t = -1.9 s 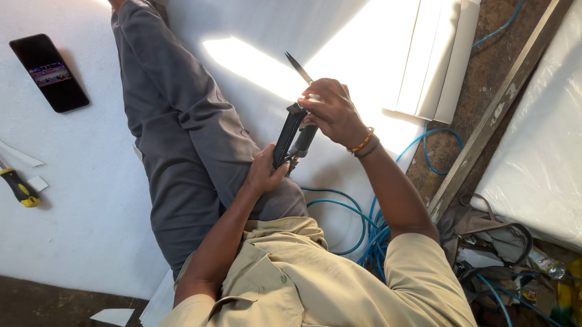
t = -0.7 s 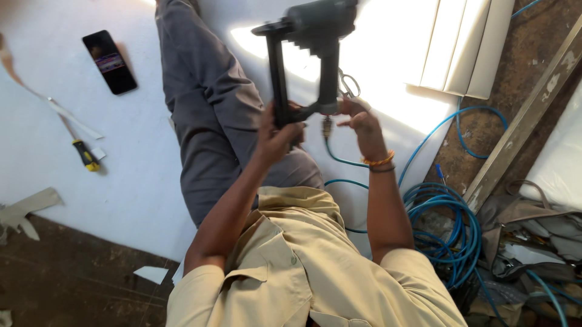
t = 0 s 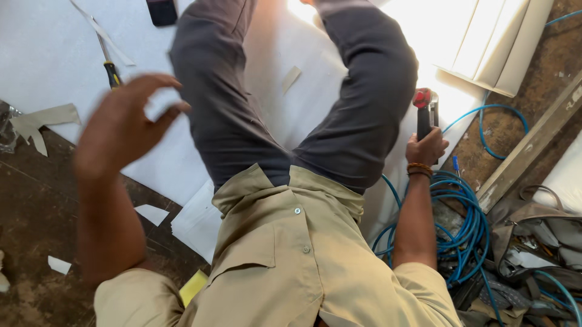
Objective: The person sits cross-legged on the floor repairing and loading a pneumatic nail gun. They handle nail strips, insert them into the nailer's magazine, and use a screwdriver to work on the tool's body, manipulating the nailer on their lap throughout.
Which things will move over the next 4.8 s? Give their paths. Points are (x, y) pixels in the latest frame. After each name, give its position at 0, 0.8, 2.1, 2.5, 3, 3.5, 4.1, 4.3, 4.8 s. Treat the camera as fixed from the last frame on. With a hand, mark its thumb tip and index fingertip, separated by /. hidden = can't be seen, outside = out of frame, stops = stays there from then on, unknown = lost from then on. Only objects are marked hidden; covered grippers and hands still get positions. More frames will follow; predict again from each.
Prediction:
left hand: (189, 107)/(178, 85) (221, 97)/(194, 97) (244, 52)/(231, 51) (254, 58)/(240, 60) (237, 43)/(225, 38) (245, 54)/(234, 66) (252, 55)/(243, 66) (261, 61)/(252, 71) (275, 77)/(267, 87)
right hand: (414, 132)/(432, 127) (380, 131)/(386, 135) (299, 25)/(302, 16) (314, 34)/(319, 30) (305, 93)/(303, 93) outside (273, 3)/outside (256, 63)/(244, 53) (264, 53)/(253, 35)

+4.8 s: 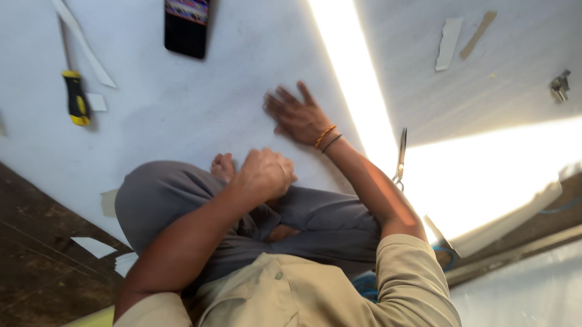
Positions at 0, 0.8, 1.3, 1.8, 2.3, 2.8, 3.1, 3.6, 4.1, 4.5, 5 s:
wooden board with yellow foam: hidden outside outside outside outside outside (227, 291) (372, 66) (386, 86) (390, 98) (390, 101)
long white fabric strip: hidden (163, 285) (163, 285) (163, 285) (163, 285) (163, 285) (163, 285) (163, 285) (130, 269) (130, 259) (132, 263)
left hand: (292, 178)/(278, 177) (287, 157)/(283, 144) (150, 298)/(141, 295) (170, 313)/(155, 296) (42, 296)/(47, 290) (296, 227)/(251, 219) (374, 261)/(365, 206) (163, 242)/(157, 228) (159, 248)/(154, 236) (151, 254)/(150, 247) (139, 257)/(127, 244)
right hand: (293, 99)/(291, 72) (322, 107)/(330, 84) (330, 107)/(336, 86) (323, 111)/(330, 92) (316, 111)/(321, 96) (269, 269)/(267, 205) (394, 183)/(393, 141) (407, 83)/(383, 67) (394, 88)/(379, 80) (376, 84)/(363, 81) (374, 82)/(362, 72)

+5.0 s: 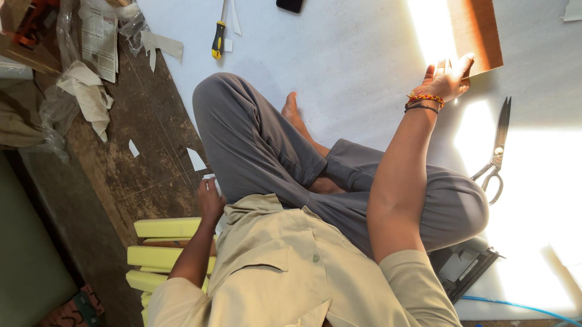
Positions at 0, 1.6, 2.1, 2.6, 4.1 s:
wooden board with yellow foam: (471, 35) hidden (536, 32) outside (400, 25)
long white fabric strip: (213, 184) (87, 217) hidden hidden (333, 85)
left hand: (220, 189)/(216, 175) (33, 222)/(30, 209) unknown

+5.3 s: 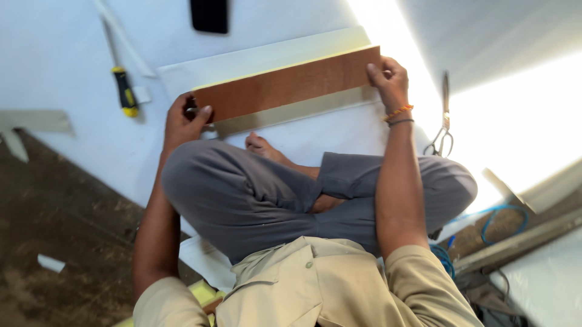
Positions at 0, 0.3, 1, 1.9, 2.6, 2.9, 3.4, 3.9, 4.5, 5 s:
wooden board with yellow foam: (286, 84) (278, 86) (280, 89) (296, 85) (280, 77) (280, 77) (302, 75) (305, 75) (290, 91) (286, 99)
long white fabric strip: (268, 59) (268, 59) (268, 59) (271, 62) (273, 56) (277, 53) (287, 54) (306, 99) (274, 71) (271, 76)
left hand: (208, 105)/(201, 92) (204, 102)/(198, 90) (204, 105)/(197, 94) (196, 107)/(192, 105) (190, 105)/(174, 103) (186, 103)/(165, 103) (199, 120)/(191, 125) (334, 74)/(346, 45) (361, 60)/(367, 41) (356, 64)/(356, 53)
right hand: (368, 64)/(370, 58) (362, 69)/(365, 68) (362, 69)/(366, 67) (376, 64)/(379, 62) (372, 74)/(385, 78) (373, 70)/(382, 75) (401, 54)/(410, 56) (374, 71)/(366, 82) (366, 91)/(363, 102) (377, 78)/(370, 92)

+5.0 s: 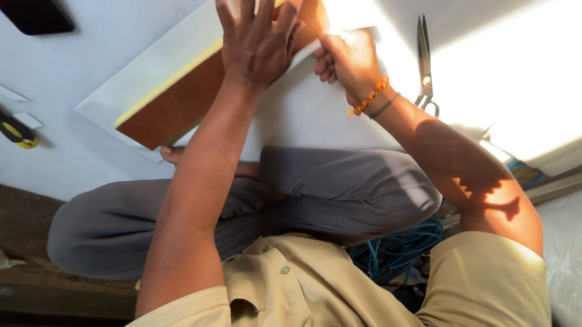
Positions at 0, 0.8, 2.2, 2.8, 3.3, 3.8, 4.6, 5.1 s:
pneumatic nail gun: hidden hidden hidden (440, 161) (420, 101) (338, 66) outside (476, 4)
wooden board with yellow foam: (214, 80) (214, 82) hidden hidden (211, 75) (213, 75) (218, 68) (219, 67)
long white fabric strip: (177, 62) (178, 61) hidden hidden (184, 50) (188, 48) (197, 43) (193, 41)
left hand: (291, 20)/(287, 2) (293, 40)/(284, 42) unknown
right hand: (325, 35)/(320, 55) (327, 22)/(335, 39) (513, 109)/(514, 116) (395, 182)/(404, 177) (431, 115)/(446, 106) (366, 80)/(374, 61) (454, 8)/outside outside

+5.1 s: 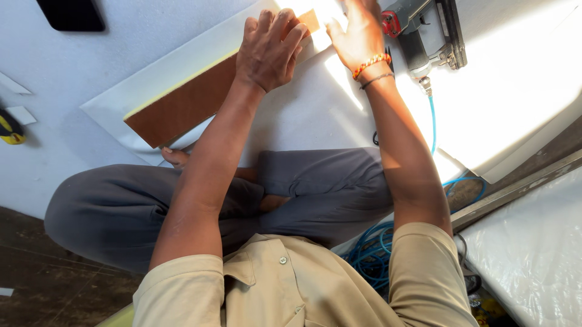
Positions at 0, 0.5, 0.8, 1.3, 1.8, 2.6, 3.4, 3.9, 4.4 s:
wooden board with yellow foam: (221, 82) (220, 84) (221, 84) (218, 86) (217, 81) (235, 55) (256, 55) (247, 48) (247, 70)
long white fabric strip: (195, 62) (193, 62) (196, 64) (192, 67) (188, 65) (202, 51) (201, 59) (213, 34) (197, 63)
left hand: (297, 44)/(300, 31) (297, 46)/(299, 33) (289, 46)/(295, 33) (284, 27)/(278, 15) (283, 24)/(275, 28) outside unknown

